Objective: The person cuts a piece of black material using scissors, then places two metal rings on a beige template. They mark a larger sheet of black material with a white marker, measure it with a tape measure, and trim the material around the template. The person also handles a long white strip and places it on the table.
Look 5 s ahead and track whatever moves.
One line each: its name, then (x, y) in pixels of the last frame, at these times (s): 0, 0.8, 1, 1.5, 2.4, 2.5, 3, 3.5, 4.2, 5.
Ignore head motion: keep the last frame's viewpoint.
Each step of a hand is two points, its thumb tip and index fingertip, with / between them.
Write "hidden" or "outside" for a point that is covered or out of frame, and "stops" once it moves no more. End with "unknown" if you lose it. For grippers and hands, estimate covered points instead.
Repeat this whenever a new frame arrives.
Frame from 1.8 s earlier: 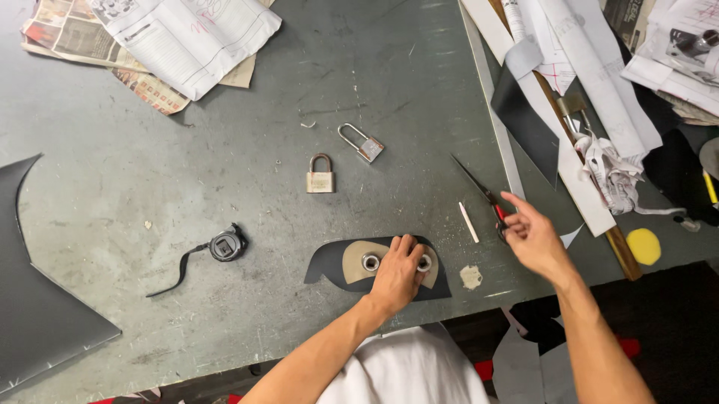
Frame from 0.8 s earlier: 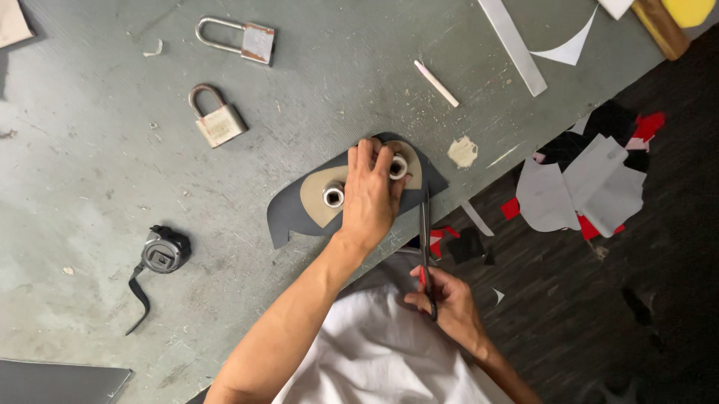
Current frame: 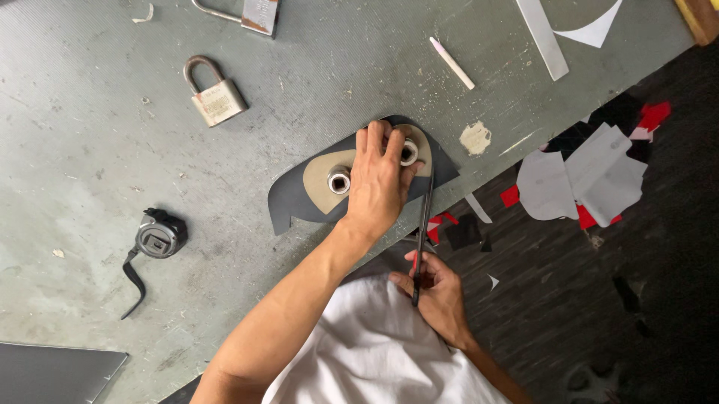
black scissors with red handle: (422, 233) (422, 235) (427, 227) (438, 222) (454, 204) (458, 202) (475, 188) (487, 168) (493, 131) (493, 94)
left hand: (417, 169)/(406, 135) (414, 169)/(406, 135) (414, 168)/(406, 136) (416, 171)/(410, 136) (416, 175)/(410, 132) (416, 174)/(409, 133) (417, 174)/(408, 131) (419, 175)/(387, 133) (417, 182)/(385, 137) (420, 179)/(401, 146)
right hand: (393, 277)/(404, 261) (393, 278)/(404, 264) (399, 273)/(408, 259) (416, 268)/(425, 252) (448, 257)/(455, 239) (453, 254)/(461, 238) (484, 239)/(487, 220) (506, 217)/(505, 199) (529, 173)/(523, 152) (539, 123)/(529, 100)

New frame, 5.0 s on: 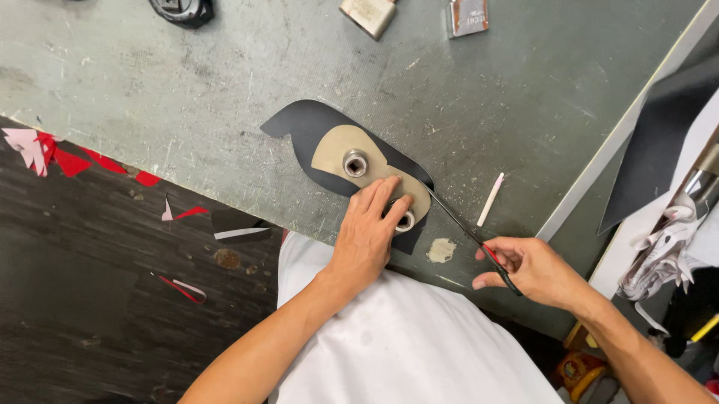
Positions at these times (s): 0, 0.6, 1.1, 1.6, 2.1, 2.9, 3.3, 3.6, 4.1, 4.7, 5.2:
black scissors with red handle: (474, 238) (481, 222) (474, 216) (470, 212) (470, 211) (470, 190) (471, 211) (444, 259) (413, 256) (409, 257) (437, 236)
left hand: (387, 227)/(409, 197) (382, 230)/(405, 199) (386, 226)/(403, 199) (387, 227)/(402, 199) (388, 228)/(402, 200) (386, 226)/(400, 200) (387, 227)/(398, 200) (386, 225)/(385, 192) stops
right hand: (474, 284)/(482, 266) (482, 267)/(491, 248) (482, 262)/(487, 240) (477, 258)/(480, 236) (478, 257)/(480, 235) (489, 234)/(489, 216) (494, 257)/(485, 241) (449, 295)/(441, 284) (401, 288)/(403, 269) (397, 287)/(402, 274) (423, 271)/(433, 255)

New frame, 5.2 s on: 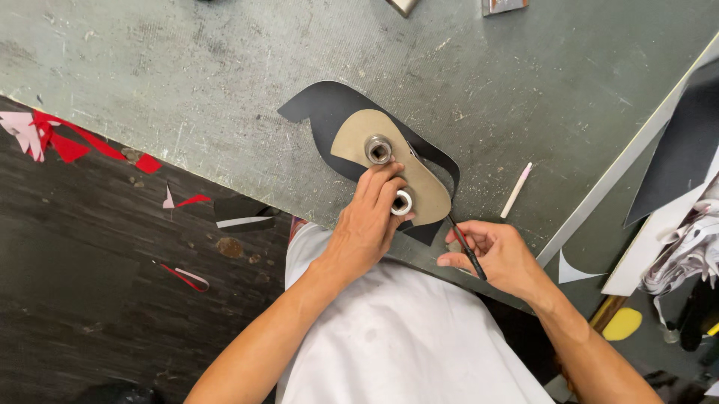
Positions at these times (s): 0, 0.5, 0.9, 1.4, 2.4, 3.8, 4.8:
black scissors with red handle: (455, 228) (455, 218) (453, 207) (454, 192) (502, 197) (465, 278) (437, 277)
left hand: (409, 216)/(403, 181) (398, 215)/(404, 185) (397, 214)/(405, 185) (397, 216)/(406, 185) (397, 215)/(404, 182) (411, 208)/(405, 176) (420, 205)/(427, 170)
right hand: (441, 263)/(449, 247) (441, 255)/(450, 238) (440, 243)/(448, 226) (443, 234)/(452, 215) (518, 253)/(522, 227) (466, 328)/(470, 311) (435, 327)/(439, 307)

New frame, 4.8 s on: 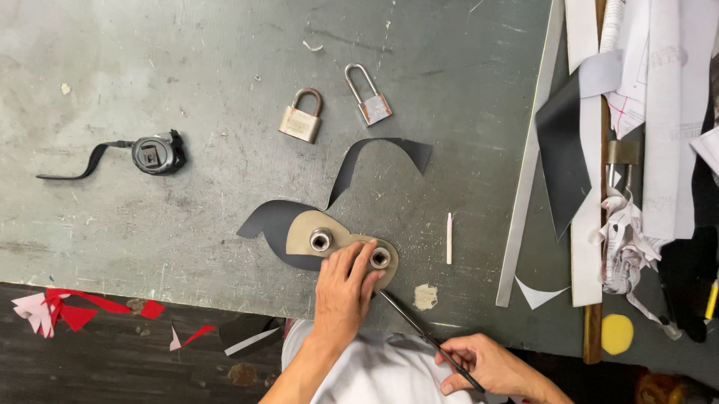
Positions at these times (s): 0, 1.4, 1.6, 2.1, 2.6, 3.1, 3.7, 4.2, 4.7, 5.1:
black scissors with red handle: (429, 339) (424, 337) (424, 335) (426, 338) (435, 343) (427, 344) (422, 338) (420, 336) (416, 325) (412, 314)
left hand: (377, 274)/(370, 243) (323, 250)/(317, 225) (322, 249)/(316, 224) (327, 255)/(307, 224) (353, 286)/(350, 264) (359, 295)/(360, 272) (360, 299)/(360, 273) (362, 300)/(358, 269) (363, 299)/(347, 261) (364, 298)/(335, 258)
right hand: (441, 392)/(441, 371) (439, 390)/(436, 367) (440, 388)/(436, 367) (443, 390)/(438, 366) (453, 397)/(446, 370) (440, 399)/(434, 370) (429, 396)/(430, 367) (427, 393)/(428, 365) (427, 381)/(426, 355) (428, 370)/(425, 347)

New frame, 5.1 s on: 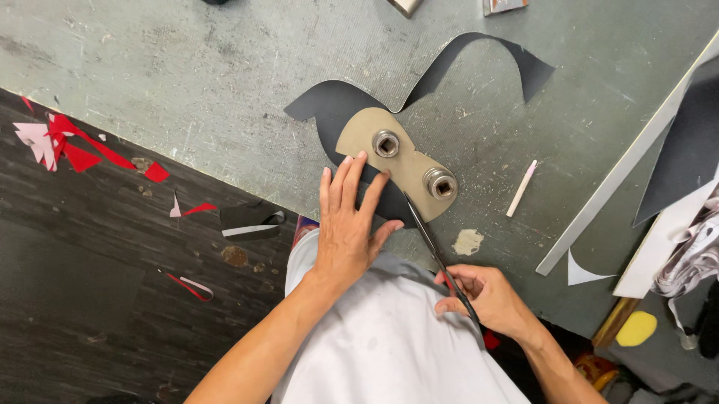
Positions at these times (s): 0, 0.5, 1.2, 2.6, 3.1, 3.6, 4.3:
black scissors with red handle: (436, 254) (436, 241) (443, 226) (437, 202) (435, 191) (432, 188) (420, 190)
left hand: (400, 225)/(385, 173) (399, 225)/(379, 168) (400, 226)/(368, 158) (345, 174)/(355, 143) (345, 175)/(354, 146) (341, 172)/(353, 125) (342, 170)/(350, 121)
right hand: (438, 310)/(438, 287) (445, 298)/(443, 275) (454, 278)/(454, 261) (455, 246)/(454, 232) (454, 236)/(451, 219) (452, 231)/(447, 216) (433, 236)/(432, 217)

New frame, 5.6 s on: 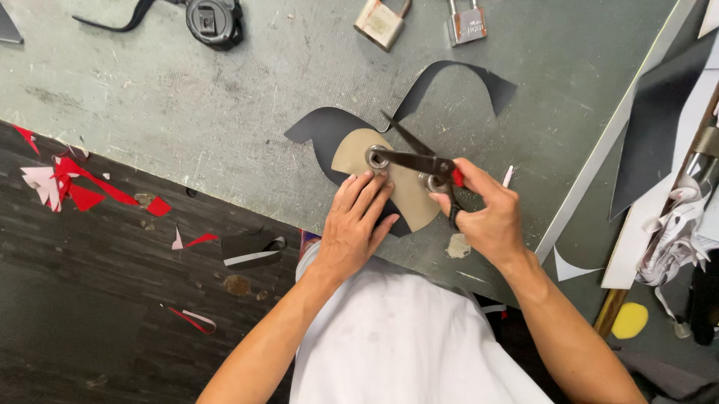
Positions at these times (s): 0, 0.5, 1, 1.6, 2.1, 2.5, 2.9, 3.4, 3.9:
black scissors with red handle: (436, 167) (426, 196) (429, 201) (431, 205) (443, 226) (381, 269) (336, 262) (322, 259) (316, 256)
small piece of black material: (326, 129) (326, 129) (324, 133) (323, 134) (324, 134) (328, 134) (337, 129) (347, 129) (346, 129)
left hand: (396, 217)/(391, 182) (385, 218)/(389, 195) (385, 224)/(399, 200) (378, 226)/(397, 201) (340, 216)/(360, 190) (307, 197)/(333, 175) (305, 170)/(336, 156) (305, 157)/(341, 152) (305, 152)/(347, 149)
right hand: (435, 198)/(454, 157) (430, 220)/(447, 184) (428, 223)/(445, 188) (427, 223)/(442, 188) (427, 262)/(454, 220) (369, 313)/(376, 292) (310, 311)/(322, 295) (294, 294)/(306, 279) (284, 291)/(296, 276)

